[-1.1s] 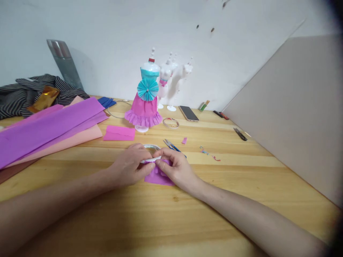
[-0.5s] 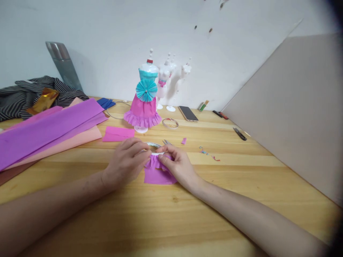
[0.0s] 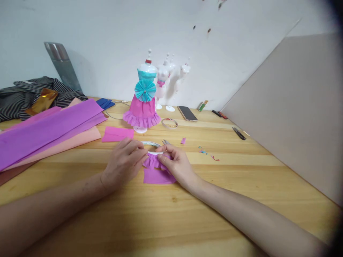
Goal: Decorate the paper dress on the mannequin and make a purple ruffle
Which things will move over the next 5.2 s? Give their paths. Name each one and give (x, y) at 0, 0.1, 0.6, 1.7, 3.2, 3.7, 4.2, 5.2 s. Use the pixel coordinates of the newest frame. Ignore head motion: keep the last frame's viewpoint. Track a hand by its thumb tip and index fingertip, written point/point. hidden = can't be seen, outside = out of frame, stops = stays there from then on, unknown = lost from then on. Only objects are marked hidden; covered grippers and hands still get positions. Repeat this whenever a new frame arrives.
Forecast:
purple crepe paper ruffle strip: (156, 168) (157, 168) (156, 169) (156, 171) (155, 173) (153, 173) (157, 167) (167, 142)
white tape roll: (150, 148) (150, 148) (149, 148) (149, 148) (149, 152) (147, 152) (142, 141) (135, 125)
left hand: (145, 153)/(148, 155) (144, 153)/(148, 156) (145, 155)/(148, 161) (145, 156)/(144, 164) (152, 161)/(142, 170) (148, 161)/(142, 171) (146, 151)/(143, 161) (142, 138)/(142, 154)
right hand: (157, 155)/(156, 155) (157, 155)/(156, 155) (156, 155)/(156, 155) (154, 157)/(154, 156) (153, 161)/(153, 161) (154, 166)/(148, 155) (156, 159)/(147, 137) (161, 149)/(151, 111)

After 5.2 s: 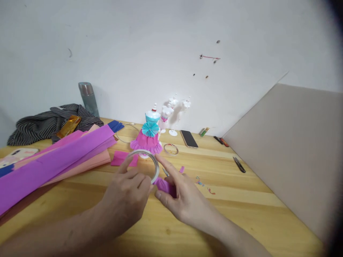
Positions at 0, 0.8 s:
purple crepe paper ruffle strip: (163, 186) (160, 171)
white tape roll: (141, 168) (150, 160)
left hand: (146, 181)/(145, 193) (151, 166)/(147, 178)
right hand: (159, 191)/(154, 156) (163, 169)/(166, 175)

